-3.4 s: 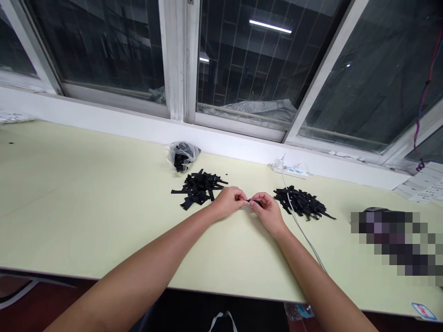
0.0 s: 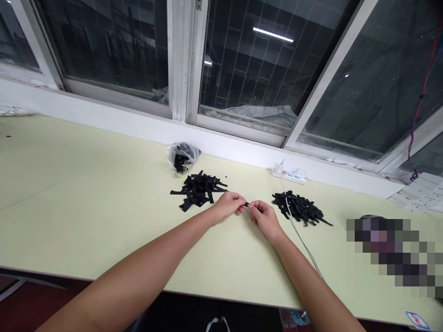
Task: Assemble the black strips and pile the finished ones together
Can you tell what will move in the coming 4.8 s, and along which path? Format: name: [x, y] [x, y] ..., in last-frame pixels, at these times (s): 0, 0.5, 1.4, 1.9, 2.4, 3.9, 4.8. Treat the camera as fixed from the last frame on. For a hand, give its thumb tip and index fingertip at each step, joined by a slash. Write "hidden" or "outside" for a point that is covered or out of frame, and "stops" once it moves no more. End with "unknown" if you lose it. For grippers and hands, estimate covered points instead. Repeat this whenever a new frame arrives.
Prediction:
black fabric strip: [246, 205] [246, 203] [239, 191] [239, 191] [246, 200] [246, 212] [260, 193]
left hand: [246, 202]/[246, 204] [251, 206]/[250, 205] [240, 193]/[242, 194] [238, 194]/[241, 195] [243, 202]/[247, 205] [242, 207]/[242, 205] [245, 198]/[245, 197]
right hand: [249, 204]/[249, 208] [249, 205]/[249, 208] [242, 210]/[236, 211] [240, 209]/[238, 210] [252, 199]/[252, 198] [243, 204]/[247, 205] [261, 195]/[263, 194]

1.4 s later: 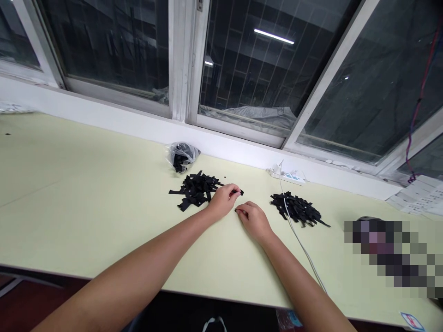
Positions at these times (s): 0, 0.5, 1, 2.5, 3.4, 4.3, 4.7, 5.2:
black fabric strip: [238, 192] [238, 191] [245, 201] [244, 213] [258, 193] [298, 197] [300, 202] hidden
left hand: [239, 193]/[240, 195] [237, 195]/[240, 196] [241, 203]/[245, 205] [241, 207]/[241, 206] [244, 198]/[243, 197] [241, 202]/[245, 203] stops
right hand: [240, 211]/[235, 211] [238, 209]/[237, 211] [250, 199]/[250, 198] [242, 205]/[246, 205] [260, 195]/[261, 195] [301, 201]/[297, 197] [301, 206]/[299, 200] [311, 206]/[309, 202]

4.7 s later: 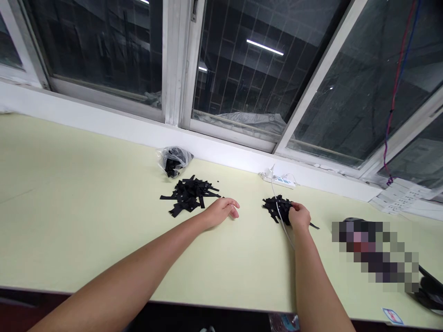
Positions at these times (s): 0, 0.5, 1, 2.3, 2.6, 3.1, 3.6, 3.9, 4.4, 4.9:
black fabric strip: hidden hidden hidden hidden hidden [236, 203] [235, 206] [238, 211] [237, 212] [234, 208]
left hand: [234, 207]/[238, 209] [235, 207]/[238, 211] [229, 207]/[235, 208] [202, 188]/[204, 189] [211, 183]/[215, 185] [235, 205]/[240, 206] [232, 211]/[240, 206] [229, 212]/[238, 214] [227, 211]/[228, 217] [231, 208]/[235, 212]
right hand: [291, 209]/[290, 204] [301, 209]/[300, 206] [271, 201]/[268, 202] [264, 202]/[262, 203] [261, 201]/[259, 202] [239, 205]/[236, 207] [235, 207]/[233, 209] [234, 211]/[226, 210] [234, 213]/[228, 219] [235, 209]/[232, 211]

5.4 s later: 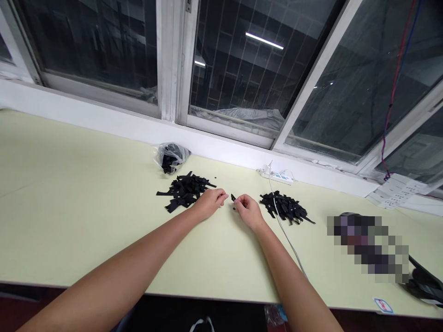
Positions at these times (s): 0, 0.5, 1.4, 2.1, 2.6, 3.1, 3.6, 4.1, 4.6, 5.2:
left hand: [227, 195]/[225, 202] [226, 199]/[232, 196] [230, 202]/[232, 201] [232, 206]/[231, 205] [231, 206]/[230, 202] [232, 205]/[231, 204] [234, 204]/[231, 204] [232, 203]/[231, 203] [233, 204]/[231, 205] [233, 203]/[232, 199]

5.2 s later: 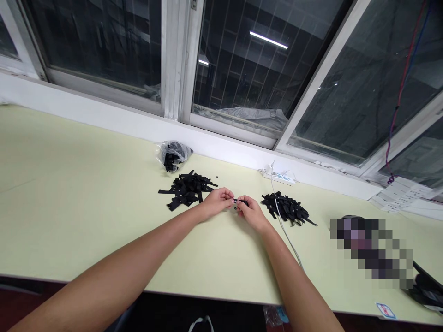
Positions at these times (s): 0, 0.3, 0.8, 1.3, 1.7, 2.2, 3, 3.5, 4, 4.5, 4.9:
left hand: [235, 203]/[233, 198] [235, 204]/[233, 199] [236, 203]/[234, 201] [231, 199]/[233, 199] [231, 209]/[235, 213] [235, 212]/[239, 215] [229, 211]/[230, 215] [236, 207]/[235, 205] [239, 201]/[237, 203] stops
right hand: [236, 201]/[237, 203] [236, 201]/[237, 204] [234, 202]/[234, 203] [245, 194]/[245, 196] [245, 194]/[245, 198] [246, 195]/[246, 198] [243, 197]/[243, 200] [234, 204]/[234, 206] [237, 200]/[237, 204] stops

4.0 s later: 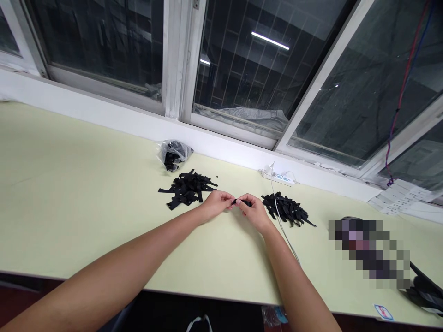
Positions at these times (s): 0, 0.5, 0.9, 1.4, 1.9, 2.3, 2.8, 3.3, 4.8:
black fabric strip: [241, 202] [243, 202] [243, 201] [243, 201] [292, 208] hidden hidden hidden hidden
black fabric strip: hidden hidden hidden hidden hidden hidden hidden [225, 184] [238, 200]
left hand: [239, 201]/[236, 203] [239, 202]/[236, 201] [238, 201]/[237, 200] [238, 201]/[237, 200] [229, 195]/[230, 193] [219, 194]/[222, 190] [222, 199]/[213, 188] [221, 189]/[226, 183] [233, 203]/[239, 200]
right hand: [237, 200]/[237, 204] [236, 200]/[237, 204] [238, 200]/[237, 202] [236, 200]/[236, 203] [292, 202]/[291, 206] [285, 197]/[283, 199] [248, 201]/[248, 205] [245, 197]/[245, 201] [234, 200]/[234, 202]

